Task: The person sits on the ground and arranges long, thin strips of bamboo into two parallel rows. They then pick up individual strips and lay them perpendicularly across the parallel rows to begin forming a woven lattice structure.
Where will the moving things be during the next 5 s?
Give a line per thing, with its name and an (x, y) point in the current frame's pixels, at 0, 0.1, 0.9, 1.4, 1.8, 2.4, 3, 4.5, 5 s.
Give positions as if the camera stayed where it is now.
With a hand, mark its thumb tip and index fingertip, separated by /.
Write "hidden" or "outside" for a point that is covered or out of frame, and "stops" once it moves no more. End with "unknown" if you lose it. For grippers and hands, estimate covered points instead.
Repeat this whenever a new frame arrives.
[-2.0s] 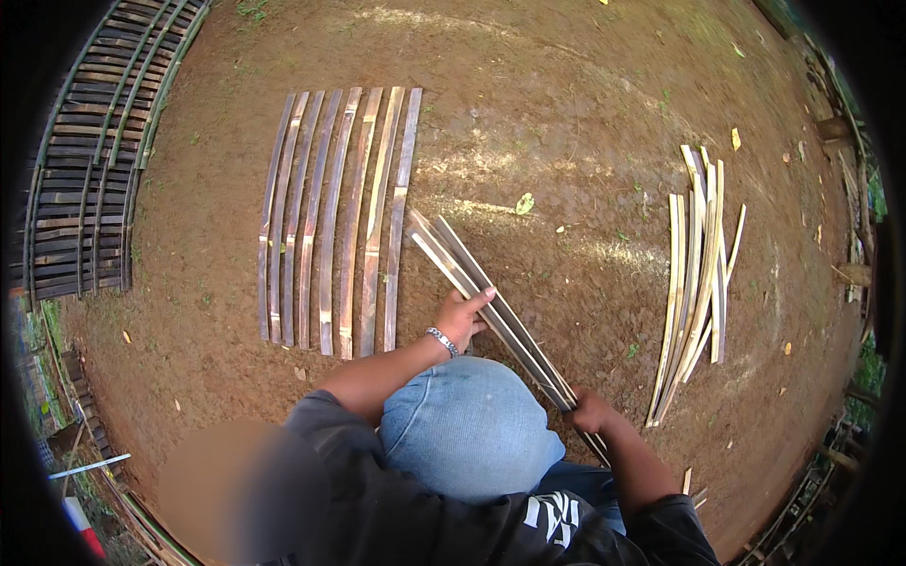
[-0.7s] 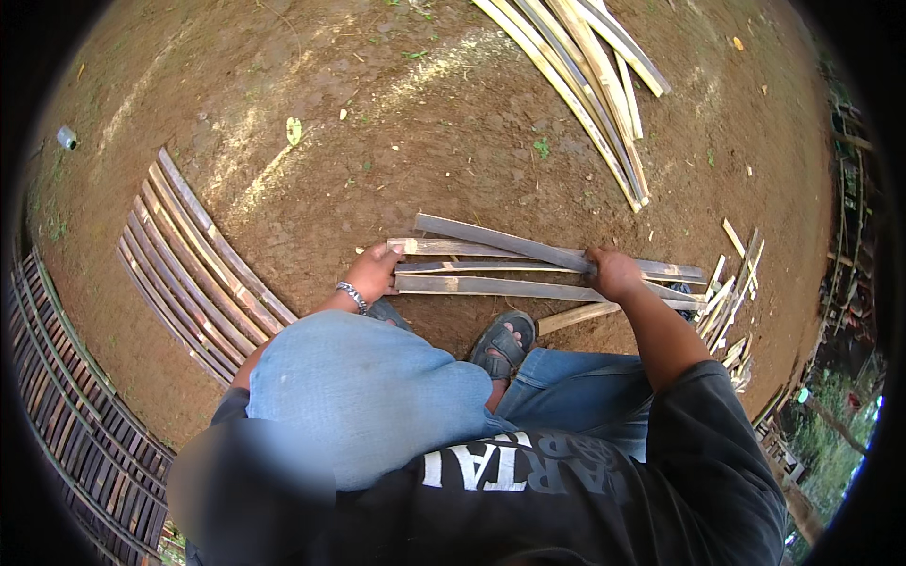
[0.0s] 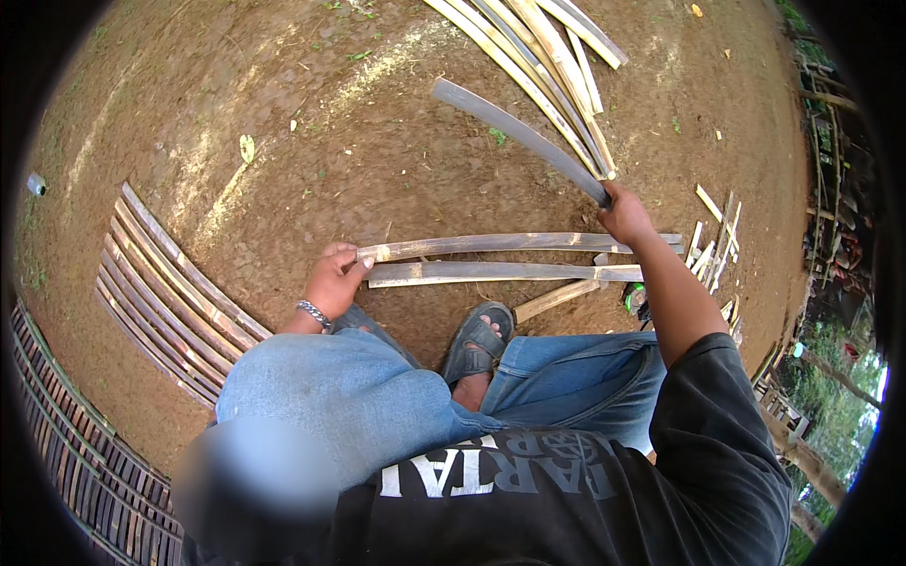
brown bamboo strip with pale patches: (531, 241) (531, 239) (475, 214) (385, 178) (276, 169) (171, 156) stops
blue-grey bamboo strip: (563, 163) (558, 167) (507, 251) (507, 251) (507, 251) (507, 251) hidden hidden hidden
left hand: (366, 260)/(365, 253) (363, 255)/(365, 250) (263, 233)/(275, 228) (181, 280)/(183, 274) (211, 219)/(224, 210) (137, 188)/(146, 182) (145, 182)/(153, 180) (149, 186)/(149, 165) (145, 181)/(146, 165)
right hand: (601, 212)/(599, 190) (597, 221)/(596, 206) (556, 233)/(558, 212) (485, 167)/(474, 144) (366, 132)/(340, 109) (533, 196)/(512, 152) (522, 279)/(512, 241) (532, 286)/(523, 255) (530, 292)/(526, 267)

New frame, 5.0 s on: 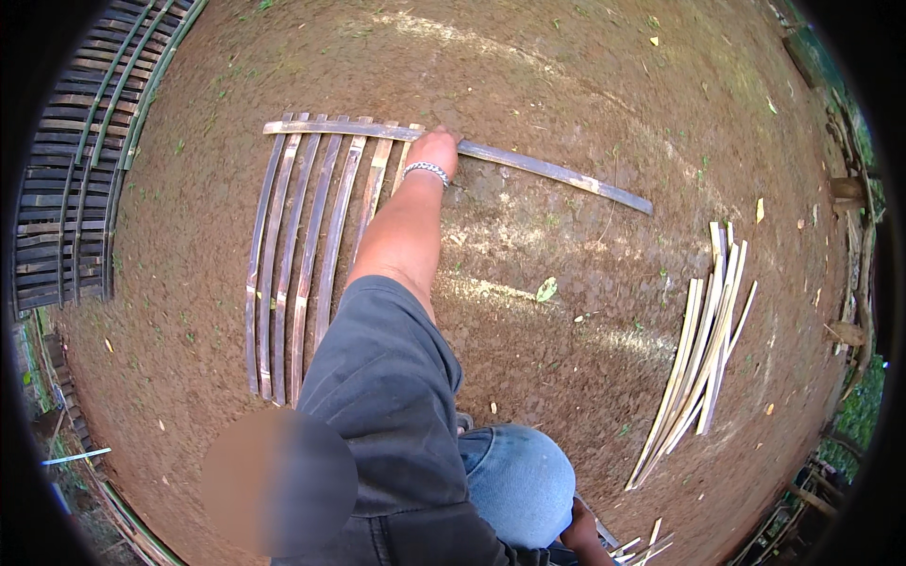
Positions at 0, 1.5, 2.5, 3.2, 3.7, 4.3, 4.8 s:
blue-grey bamboo strip: hidden (573, 494) (570, 488) (549, 431) (497, 311) (449, 210) (466, 222)
left hand: (445, 148)/(457, 138) (462, 150)/(470, 129) (500, 428)/(510, 421) (525, 422)/(543, 411) (469, 314)/(486, 296) (441, 222)/(458, 208) (449, 232)/(463, 210)
right hand: (553, 516)/(560, 500) (542, 513)/(556, 499) (565, 494)/(567, 484) (546, 442)/(554, 428) (603, 383)/(610, 363) (571, 449)/(591, 421) (536, 494)/(552, 473)

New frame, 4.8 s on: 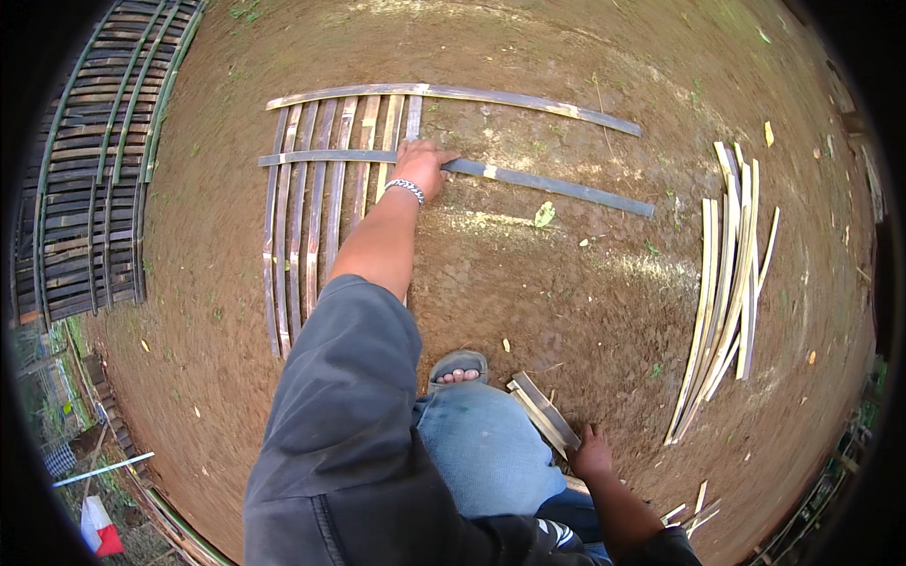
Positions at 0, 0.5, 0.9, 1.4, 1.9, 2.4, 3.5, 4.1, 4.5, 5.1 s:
light grey bamboo strip: (573, 441) (585, 450) (548, 365) (492, 266) (452, 207) (455, 219) (453, 213) stops
greenish-grey bamboo strip: hidden hidden hidden (564, 438) (564, 438) (564, 438) (578, 449) (585, 451) (579, 433) (578, 432)
left hand: (443, 175)/(455, 154) (513, 321)/(524, 306) (526, 356)/(537, 342) (423, 249)/(434, 225) (422, 212)/(435, 195) (422, 223)/(432, 203) (405, 219)/(411, 201) (479, 277)/(486, 252) (508, 368)/(518, 356) (494, 332)/(495, 330)
right hand: (568, 449)/(584, 426) (575, 448)/(577, 438) (563, 394)/(567, 369) (586, 322)/(587, 297) (602, 268)/(601, 241) (613, 260)/(611, 241) (568, 446)/(573, 433) (569, 450)/(577, 434) (567, 437)/(569, 418) (550, 460)/(559, 448)

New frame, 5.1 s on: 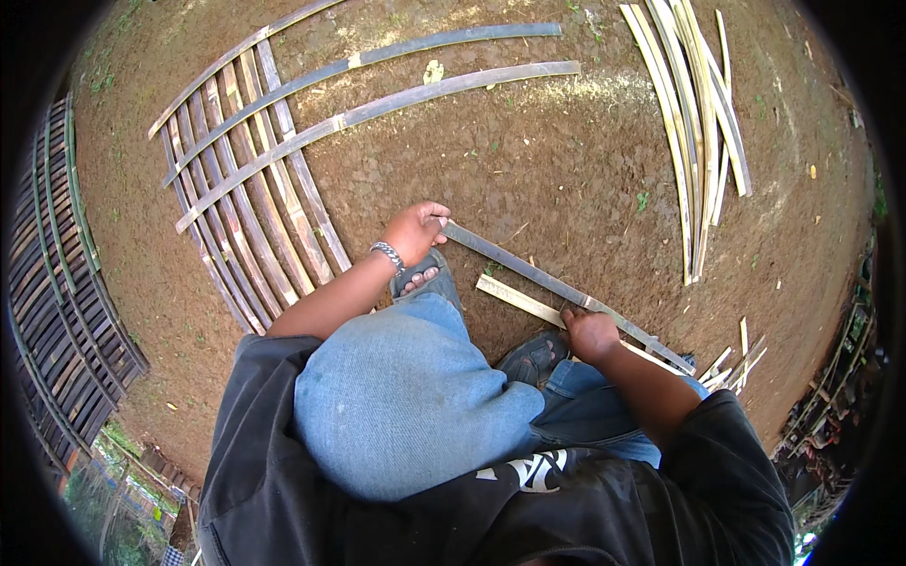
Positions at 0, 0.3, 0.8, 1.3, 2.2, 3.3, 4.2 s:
greenish-grey bamboo strip: (578, 297) (582, 300) (603, 314) (562, 281) (573, 294) (573, 294) (573, 278)
wide dark grey bamboo strip: (580, 325) (589, 333) (589, 332) (562, 295) (492, 236) (387, 281) (375, 287)
left hand: (443, 221)/(446, 218) (460, 226)/(459, 226) (498, 262)/(502, 243) (495, 217)/(502, 230) (274, 217)/(290, 211) (338, 283)/(337, 286) (333, 281)/(339, 273)
right hand: (564, 337)/(570, 321) (563, 340)/(565, 319) (565, 325)/(566, 317) (581, 308)/(574, 295) (669, 284)/(668, 261) (544, 265)/(531, 242) (570, 284)/(574, 261)

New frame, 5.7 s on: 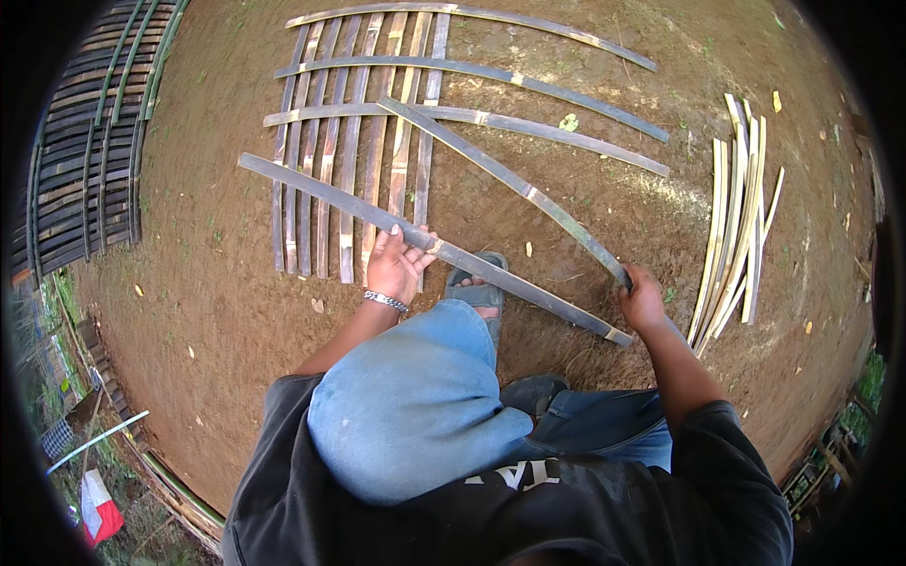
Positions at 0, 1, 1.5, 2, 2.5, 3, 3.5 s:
greenish-grey bamboo strip: (545, 204) (462, 31) stops
wide dark grey bamboo strip: (432, 245) (408, 268) (413, 263) (433, 244) (458, 282) (450, 295) (445, 291)
left hand: (395, 228)/(406, 226) (372, 260)/(381, 254) (373, 253)/(382, 249) (391, 238)/(400, 234) (409, 269)/(414, 273) (407, 288)/(405, 290) (396, 291)/(396, 290)
right hand: (625, 289)/(623, 264) (558, 64)/(547, 44) (558, 92)/(561, 61) (593, 305)/(590, 271) (585, 308)/(570, 279) (563, 317)/(549, 297) (557, 314)/(539, 291)

